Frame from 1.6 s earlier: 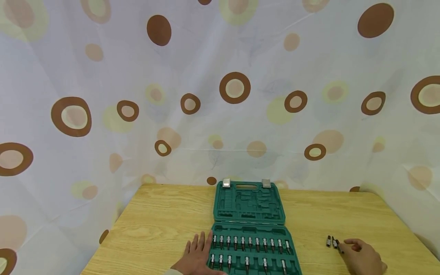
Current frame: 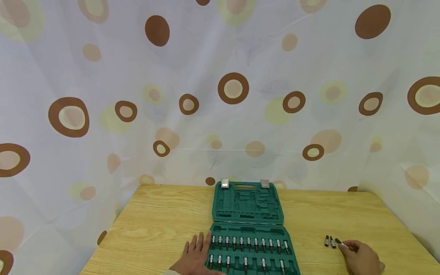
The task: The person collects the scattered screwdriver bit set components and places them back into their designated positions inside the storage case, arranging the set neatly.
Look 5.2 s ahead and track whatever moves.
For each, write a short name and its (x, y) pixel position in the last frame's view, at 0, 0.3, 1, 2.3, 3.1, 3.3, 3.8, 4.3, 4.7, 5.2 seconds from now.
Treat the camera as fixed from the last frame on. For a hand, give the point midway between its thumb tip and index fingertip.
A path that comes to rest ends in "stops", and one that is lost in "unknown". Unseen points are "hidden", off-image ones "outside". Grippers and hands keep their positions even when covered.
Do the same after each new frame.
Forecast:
silver socket with black bit: (341, 244) (342, 243) (345, 239) (320, 236) (301, 237) (296, 238) (287, 237) (278, 240) (269, 242) (259, 245)
right hand: (339, 240) (340, 239) (345, 236) (321, 230) (302, 231) (297, 232) (288, 230) (279, 232) (272, 234) (262, 239)

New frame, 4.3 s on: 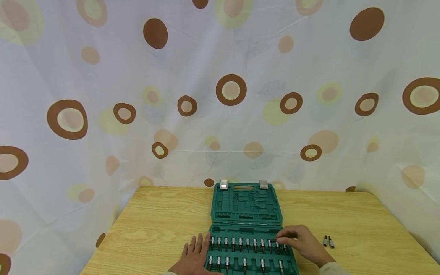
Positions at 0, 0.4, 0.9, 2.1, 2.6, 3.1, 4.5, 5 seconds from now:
silver socket with black bit: (276, 241) (268, 243) (258, 246) (239, 265) (237, 267) stops
right hand: (278, 233) (271, 235) (261, 239) (241, 254) (239, 255) (238, 257) (237, 253) (238, 253)

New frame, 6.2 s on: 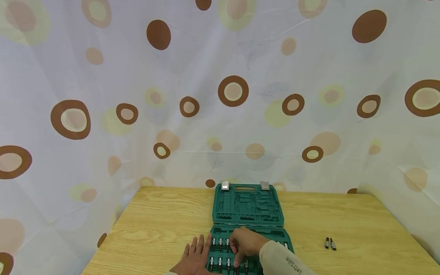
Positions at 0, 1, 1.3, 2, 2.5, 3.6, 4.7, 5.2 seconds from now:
right hand: (239, 253) (239, 253) (239, 253) (238, 254) (240, 256) (265, 235) (311, 225) (326, 228)

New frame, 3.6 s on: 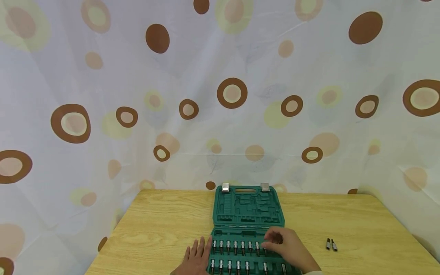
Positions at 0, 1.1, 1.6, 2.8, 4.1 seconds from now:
right hand: (266, 237) (312, 226) (327, 229) (334, 239) (335, 241)

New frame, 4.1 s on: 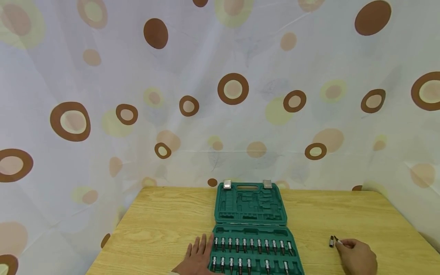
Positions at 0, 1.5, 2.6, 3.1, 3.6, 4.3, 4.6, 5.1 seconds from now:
silver socket with thin black bit: (339, 241) (348, 238) (321, 232) (305, 232) (293, 233) (278, 243) (272, 247) (265, 253)
right hand: (338, 239) (348, 233) (322, 224) (306, 225) (295, 227) (281, 235) (276, 239) (268, 243)

